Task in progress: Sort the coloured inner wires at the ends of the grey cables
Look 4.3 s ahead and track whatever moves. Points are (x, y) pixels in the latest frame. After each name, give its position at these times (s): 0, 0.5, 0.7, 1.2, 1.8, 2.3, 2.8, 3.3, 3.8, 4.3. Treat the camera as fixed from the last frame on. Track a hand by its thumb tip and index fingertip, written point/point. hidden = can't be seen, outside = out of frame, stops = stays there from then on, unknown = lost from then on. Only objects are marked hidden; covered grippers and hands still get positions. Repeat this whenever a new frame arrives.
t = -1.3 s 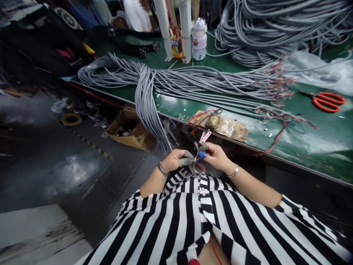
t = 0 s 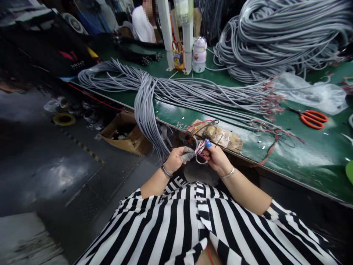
grey cable with coloured inner wires: (195, 152) (197, 157) (195, 160) (186, 171) (190, 165) (192, 168) (195, 153) (196, 155) (197, 156) (189, 172)
left hand: (195, 155)/(193, 154) (197, 158)/(195, 159) (194, 162)/(193, 163) (186, 174)/(185, 172) (191, 169)/(189, 167) (191, 170)/(194, 169) (194, 157)/(196, 155) (196, 157)/(196, 160) (198, 159)/(198, 160) (188, 175)/(190, 172)
right hand: (207, 140)/(207, 149) (207, 140)/(207, 151) (210, 141)/(206, 152) (208, 148)/(203, 155) (195, 168)/(191, 166) (213, 156)/(209, 156) (206, 139)/(204, 149) (205, 140)/(203, 149) (206, 140)/(204, 149) (209, 145)/(203, 152)

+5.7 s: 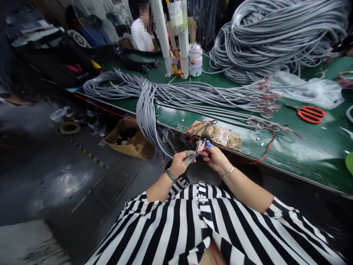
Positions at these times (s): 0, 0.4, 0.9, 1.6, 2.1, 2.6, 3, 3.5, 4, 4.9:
grey cable with coloured inner wires: (195, 155) (197, 156) (188, 172) hidden hidden hidden hidden hidden hidden hidden
grey cable with coloured inner wires: hidden hidden hidden hidden (233, 117) (218, 124) (195, 135) (191, 169) (183, 161) (174, 158)
left hand: (195, 157)/(196, 159) (198, 158)/(198, 161) (186, 175)/(189, 173) (210, 120)/(213, 118) (226, 122)/(230, 121) unknown
right hand: (206, 141)/(205, 150) (207, 140)/(205, 150) (211, 145)/(205, 152) (234, 139)/(227, 140) (233, 141)/(228, 142) (232, 143)/(227, 140) (231, 143)/(227, 140) (210, 162)/(208, 161) (195, 170)/(191, 159) (194, 166)/(192, 162)

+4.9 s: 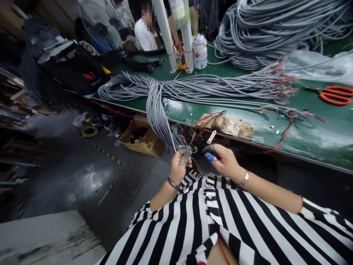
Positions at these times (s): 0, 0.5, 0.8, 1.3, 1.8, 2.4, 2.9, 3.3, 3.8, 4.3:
grey cable with coloured inner wires: (186, 151) (194, 156) (192, 154) (175, 154) (179, 165) (204, 171) (202, 145) (205, 146) (207, 150) (202, 160)
left hand: (188, 154)/(189, 155) (196, 162)/(195, 156) (192, 157)/(193, 154) (173, 158)/(176, 157) (179, 169)/(181, 167) (202, 175)/(203, 172) (201, 147)/(202, 146) (205, 147)/(205, 148) (207, 152)/(207, 153) (200, 162)/(201, 162)
right hand: (206, 156)/(204, 154) (202, 158)/(202, 160) (200, 164)/(201, 164) (199, 159)/(195, 156) (186, 167)/(180, 168) (213, 149)/(220, 155) (214, 131)/(213, 141) (214, 130)/(214, 141) (219, 131)/(218, 144) (220, 139)/(216, 150)

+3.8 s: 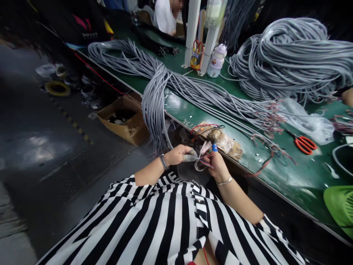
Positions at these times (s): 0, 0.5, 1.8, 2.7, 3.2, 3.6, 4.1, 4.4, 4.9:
grey cable with coloured inner wires: (197, 158) (189, 166) (195, 155) (187, 174) (169, 156) (167, 160) (159, 154) (167, 161) (185, 178)
left hand: (198, 161)/(196, 161) (188, 169)/(187, 168) (193, 159)/(192, 157) (182, 175)/(184, 176) (168, 161)/(172, 161) (165, 164)/(170, 165) (156, 156)/(161, 159) (169, 167)/(171, 166) (183, 182)/(185, 181)
right hand: (214, 143)/(208, 155) (212, 151)/(204, 160) (214, 150)/(208, 162) (206, 160)/(209, 161) (181, 168)/(181, 155) (173, 157)/(175, 160) (179, 170)/(177, 168) (175, 166)/(170, 159) (205, 168)/(205, 172)

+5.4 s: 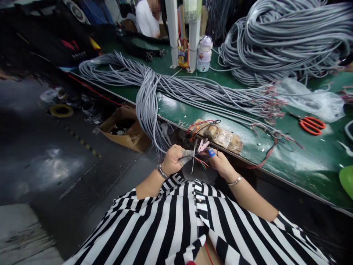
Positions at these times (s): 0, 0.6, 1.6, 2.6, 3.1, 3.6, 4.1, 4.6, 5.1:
grey cable with coloured inner wires: (194, 155) (191, 165) (195, 152) (190, 167) (186, 177) (187, 171) (188, 161) (192, 157) (196, 156)
left hand: (193, 160)/(192, 157) (187, 169)/(186, 170) (194, 155)/(193, 153) (185, 169)/(188, 167) (180, 179)/(186, 174) (182, 174)/(186, 168) (186, 164)/(186, 159) (189, 157)/(190, 160) (195, 155)/(193, 159)
right hand: (208, 150)/(200, 154) (193, 166)/(196, 164) (207, 138)/(204, 149) (214, 142)/(207, 151) (212, 142)/(205, 152) (210, 143)/(203, 151) (208, 145)/(207, 151) (207, 141)/(200, 148) (206, 140)/(203, 147)

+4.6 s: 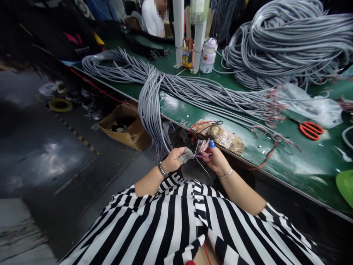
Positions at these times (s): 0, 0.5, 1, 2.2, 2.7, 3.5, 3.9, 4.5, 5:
grey cable with coloured inner wires: hidden hidden hidden hidden (211, 111) (182, 171) (173, 156) (167, 159) (183, 160)
left hand: (192, 156)/(191, 159) (197, 154)/(194, 159) (194, 158)/(193, 162) (196, 119)/(200, 117) (208, 116)/(209, 113) (180, 174)/(184, 170) (176, 162)/(181, 161) (171, 164)/(176, 162) (184, 165)/(183, 168)

